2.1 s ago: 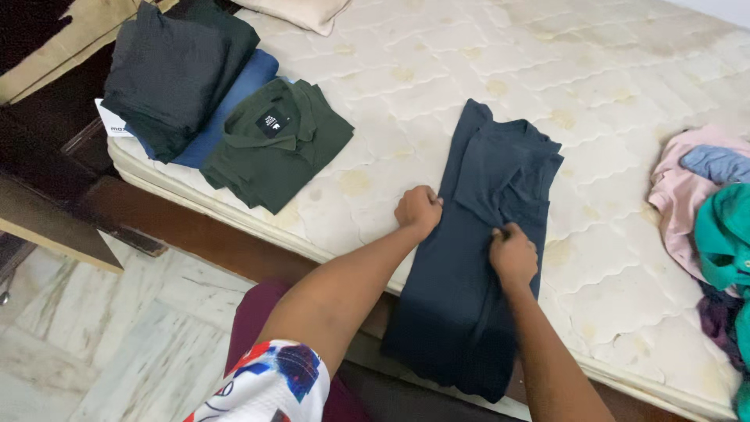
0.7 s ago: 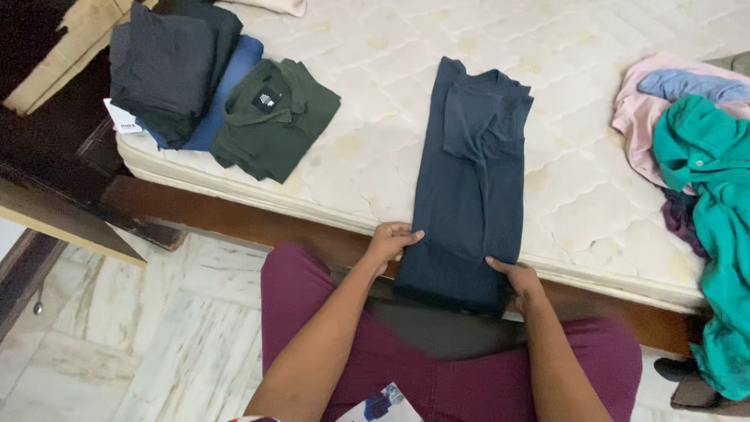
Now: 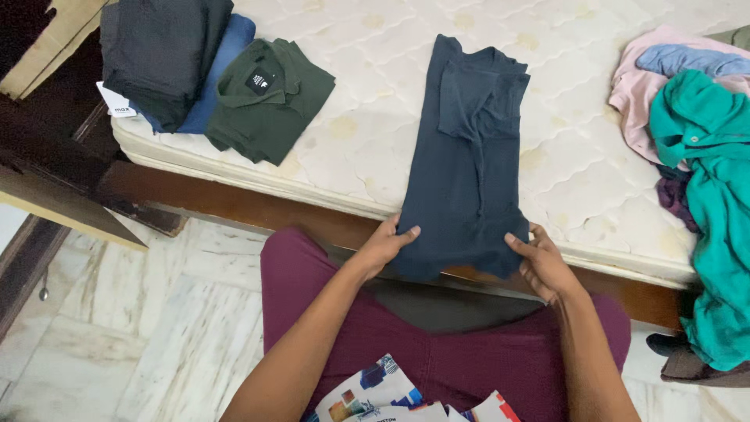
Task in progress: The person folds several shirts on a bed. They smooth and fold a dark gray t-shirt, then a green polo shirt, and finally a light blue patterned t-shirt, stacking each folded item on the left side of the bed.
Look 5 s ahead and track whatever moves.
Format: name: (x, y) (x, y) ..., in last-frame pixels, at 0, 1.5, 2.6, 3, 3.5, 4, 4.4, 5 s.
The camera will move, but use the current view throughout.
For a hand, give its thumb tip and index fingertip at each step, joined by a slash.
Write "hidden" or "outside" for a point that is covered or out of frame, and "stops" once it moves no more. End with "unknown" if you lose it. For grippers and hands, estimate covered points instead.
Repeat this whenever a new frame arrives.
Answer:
dark gray t-shirt: (468, 164) (463, 132) stops
left hand: (417, 229)/(411, 219) (411, 200)/(397, 192) (419, 197)/(415, 172) (439, 204)/(442, 178) (412, 243)/(436, 190) (438, 224)/(436, 187) (443, 218)/(443, 189) (419, 241)/(438, 196)
right hand: (505, 241)/(517, 231) (489, 204)/(507, 196) (457, 213)/(471, 185) (444, 214)/(455, 186) (444, 243)/(454, 200) (466, 224)/(486, 198) (435, 244)/(453, 201) (466, 249)/(476, 203)

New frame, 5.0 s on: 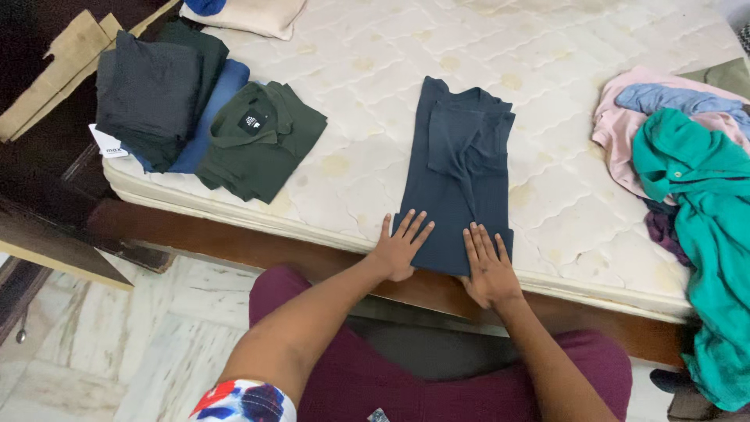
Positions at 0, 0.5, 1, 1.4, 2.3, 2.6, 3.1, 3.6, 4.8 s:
dark gray t-shirt: (461, 176) (461, 176) (461, 176) (458, 184) (461, 162) (461, 162) (450, 206) (452, 187) (455, 210)
left hand: (412, 269)/(431, 224) (392, 271)/(427, 236) (394, 287)/(424, 252) (393, 252)/(414, 233) (427, 242)/(423, 200) (418, 234)/(427, 203) (408, 279)/(414, 262) (424, 211)/(424, 195) (411, 268)/(432, 244)
right hand: (460, 278)/(469, 230) (487, 282)/(466, 242) (492, 296)/(472, 256) (505, 273)/(493, 252) (450, 243)/(470, 205) (475, 236)/(470, 209) (488, 287)/(470, 267) (474, 213)/(473, 202) (477, 269)/(470, 247)

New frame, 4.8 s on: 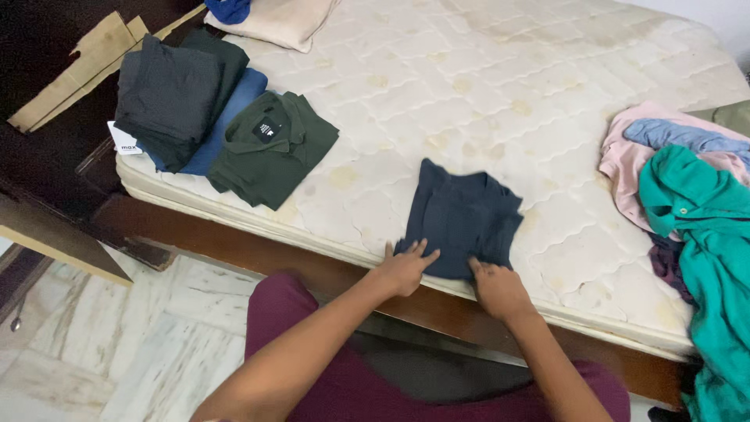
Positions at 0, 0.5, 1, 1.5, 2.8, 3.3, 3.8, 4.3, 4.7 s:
dark gray t-shirt: (462, 220) (466, 220) (462, 208) (410, 229) (278, 121) (278, 139) stops
left hand: (414, 276)/(436, 253) (415, 204)/(410, 197) (452, 230)/(435, 230) (398, 233)/(386, 213) (279, 158)/(259, 131) (282, 163)/(270, 130) (410, 181)/(423, 143) (480, 250)/(501, 206) (477, 254)/(501, 208)
right hand: (481, 281)/(475, 259) (491, 205)/(502, 197) (459, 205)/(478, 188) (416, 213)/(426, 200) (298, 132)/(328, 134) (370, 167)/(381, 169) (546, 214)/(542, 215) (693, 269)/(697, 266) (724, 246)/outside

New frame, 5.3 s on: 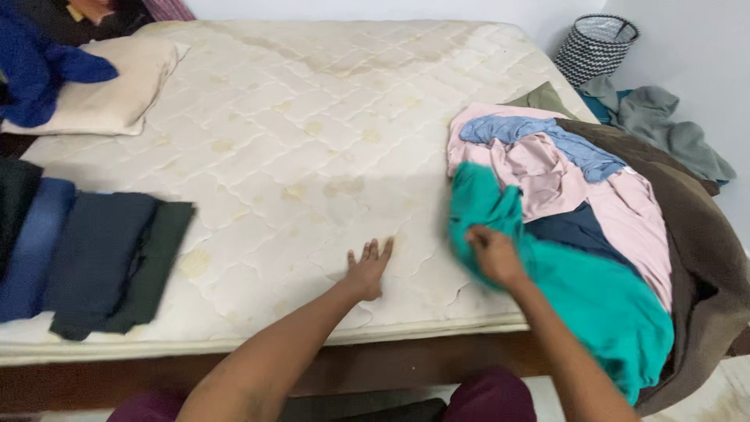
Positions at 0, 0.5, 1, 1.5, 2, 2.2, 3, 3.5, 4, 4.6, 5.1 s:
teal green polo shirt: (562, 281) (405, 339) (335, 371) (328, 309) (254, 265) (225, 250) (201, 301) (203, 283) (240, 269) (323, 282) (329, 252)
left hand: (379, 292)/(390, 238) (349, 306)/(346, 278) (278, 339)/(279, 301) (233, 289)/(239, 266) (312, 318)/(306, 288) (277, 280)/(273, 234) (170, 228)/(192, 208) (183, 262)/(190, 197) (218, 252)/(216, 227) (175, 216)/(176, 195) (262, 254)/(240, 232)
right hand: (470, 236)/(472, 232) (363, 270)/(362, 268) (291, 344)/(296, 319) (313, 227)/(329, 230) (287, 139)/(276, 171) (245, 133)/(232, 164) (262, 278)/(267, 243) (318, 248)/(319, 194) (379, 213)/(368, 196) (474, 199)/(468, 177) (401, 246)/(418, 226)

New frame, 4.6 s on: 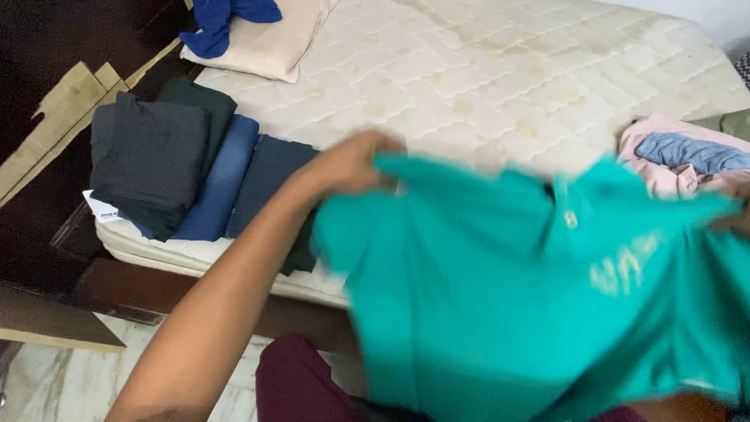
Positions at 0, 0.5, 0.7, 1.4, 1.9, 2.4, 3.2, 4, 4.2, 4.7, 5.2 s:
teal green polo shirt: (527, 287) (485, 247) (487, 252) (488, 256) (483, 254) (479, 251) (472, 254) (502, 246) (503, 252) (492, 257) (496, 260)
left hand: (397, 189)/(397, 167) (410, 231)/(388, 204) (425, 254)/(387, 226) (401, 264)/(394, 257) (373, 281)/(366, 273) (347, 278)/(337, 259) (395, 234)/(390, 173) (383, 192)/(364, 185) (361, 183)/(344, 181) (387, 270)/(375, 252) (380, 291)/(368, 269)
right hand: (670, 226)/(663, 200) (548, 254)/(569, 237) (551, 283)/(593, 276) (600, 292)/(611, 288) (589, 313)/(629, 290) (640, 323)/(643, 309) (620, 226)/(621, 219) (640, 258)/(655, 232) (642, 267)/(658, 254) (603, 314)/(657, 273) (626, 346)/(666, 318)

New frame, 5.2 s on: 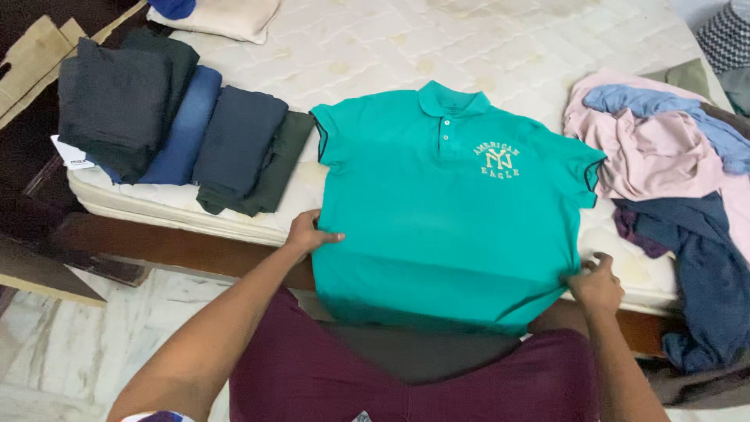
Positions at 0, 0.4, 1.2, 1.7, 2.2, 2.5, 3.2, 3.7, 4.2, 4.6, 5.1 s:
teal green polo shirt: (448, 209) (451, 204) (450, 195) (450, 195) (450, 195) (450, 195) (450, 193) (449, 197) (448, 198) (461, 192) (461, 192)
left hand: (341, 239)/(332, 222) (336, 249)/(329, 229) (313, 234)/(299, 217) (351, 222)/(347, 171) (348, 228)/(341, 173) (338, 233)/(340, 174) (334, 237)/(340, 173) (334, 235)/(340, 171) (350, 224)/(357, 162) (379, 224)/(374, 160) (506, 238)/(505, 203)
right hand: (564, 282)/(597, 255) (598, 299)/(606, 265) (592, 294)/(601, 274) (511, 232)/(522, 209) (546, 245)/(574, 219) (554, 287)/(564, 229) (562, 269)/(582, 241) (567, 289)/(564, 276) (571, 247)/(580, 230) (571, 240)/(579, 216) (591, 189)/(590, 175)

